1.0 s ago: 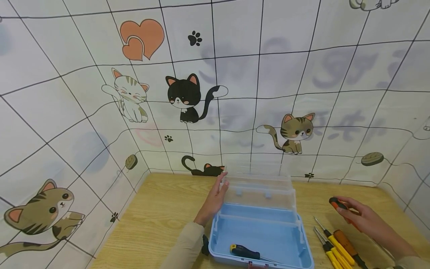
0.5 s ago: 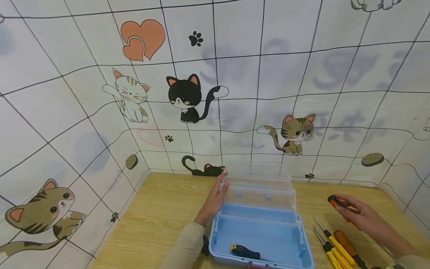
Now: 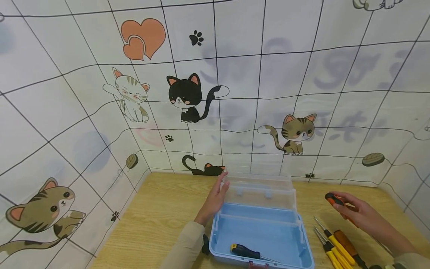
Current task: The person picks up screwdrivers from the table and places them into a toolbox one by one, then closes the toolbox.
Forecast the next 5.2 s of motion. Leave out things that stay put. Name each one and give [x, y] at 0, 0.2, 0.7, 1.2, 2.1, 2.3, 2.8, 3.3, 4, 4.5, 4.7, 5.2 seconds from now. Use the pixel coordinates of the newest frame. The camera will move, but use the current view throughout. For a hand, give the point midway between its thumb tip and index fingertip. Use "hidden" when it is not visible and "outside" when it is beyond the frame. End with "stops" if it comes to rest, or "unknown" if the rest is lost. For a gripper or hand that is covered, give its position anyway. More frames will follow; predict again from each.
red and black screwdriver: [337, 202] [335, 201] [332, 199] [328, 196] [319, 196] [316, 196] [310, 195] [303, 194] [292, 196] [284, 200] [280, 201] [275, 203]
right hand: [336, 199] [335, 198] [331, 197] [326, 193] [318, 193] [315, 192] [308, 191] [302, 191] [290, 195] [283, 198] [279, 199] [272, 202]

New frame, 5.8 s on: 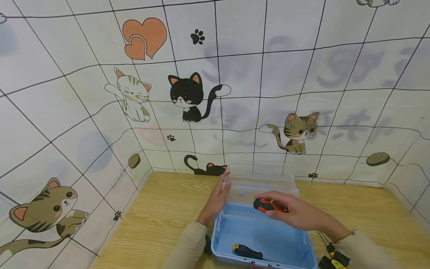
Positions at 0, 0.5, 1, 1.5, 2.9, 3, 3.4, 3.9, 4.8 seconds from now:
red and black screwdriver: [267, 207] [259, 210] [254, 214] [249, 220] [240, 235] [240, 236] [239, 239] [240, 242] [241, 246]
right hand: [264, 205] [255, 210] [250, 213] [245, 220] [236, 236] [235, 237] [234, 240] [235, 242] [236, 245]

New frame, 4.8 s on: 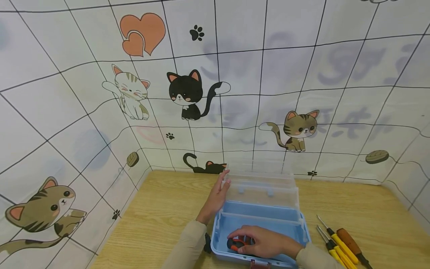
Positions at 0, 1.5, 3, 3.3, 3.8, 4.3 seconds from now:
right hand: [236, 244] [237, 247] [245, 242] [246, 241] [250, 240] [258, 234]

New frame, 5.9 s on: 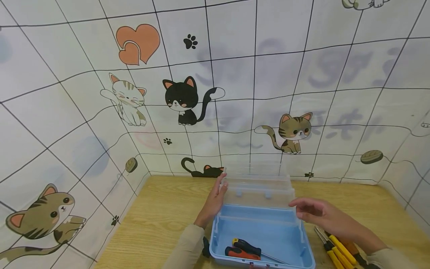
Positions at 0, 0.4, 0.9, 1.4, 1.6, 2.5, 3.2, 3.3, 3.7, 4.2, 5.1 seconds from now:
brown-handled screwdriver: [350, 247] [350, 247] [350, 247] [350, 247] [350, 247] [350, 247] [343, 237] [343, 236] [343, 236] [344, 233] [343, 229]
right hand: [297, 209] [312, 203] [324, 203] [335, 206] [338, 208] [343, 225] [342, 234] [342, 234] [341, 232] [341, 229] [338, 224]

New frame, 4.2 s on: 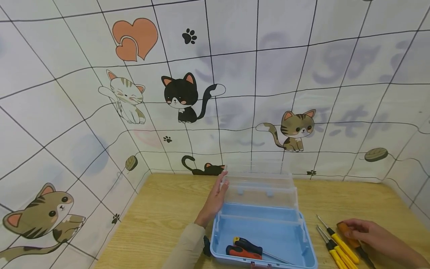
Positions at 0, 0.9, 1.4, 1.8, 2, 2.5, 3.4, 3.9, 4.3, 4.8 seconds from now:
brown-handled screwdriver: [348, 234] [347, 230] [345, 226] [343, 221] [341, 218] [341, 211] [334, 208] [327, 207] [322, 207] [319, 206]
right hand: [344, 228] [341, 223] [341, 220] [340, 216] [339, 214] [340, 207] [334, 205] [327, 204] [322, 204] [320, 204]

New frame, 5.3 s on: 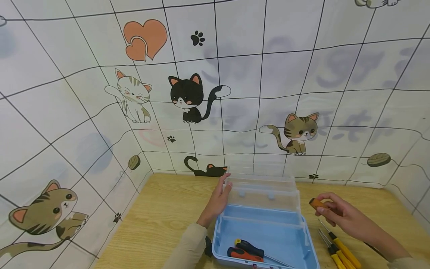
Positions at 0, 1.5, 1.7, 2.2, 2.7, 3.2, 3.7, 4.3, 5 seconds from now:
brown-handled screwdriver: [320, 207] [310, 207] [309, 207] [305, 207] [299, 208] [291, 211] [284, 215] [275, 219] [264, 224]
right hand: [321, 206] [310, 207] [308, 207] [303, 206] [299, 206] [291, 210] [283, 213] [272, 217] [261, 224]

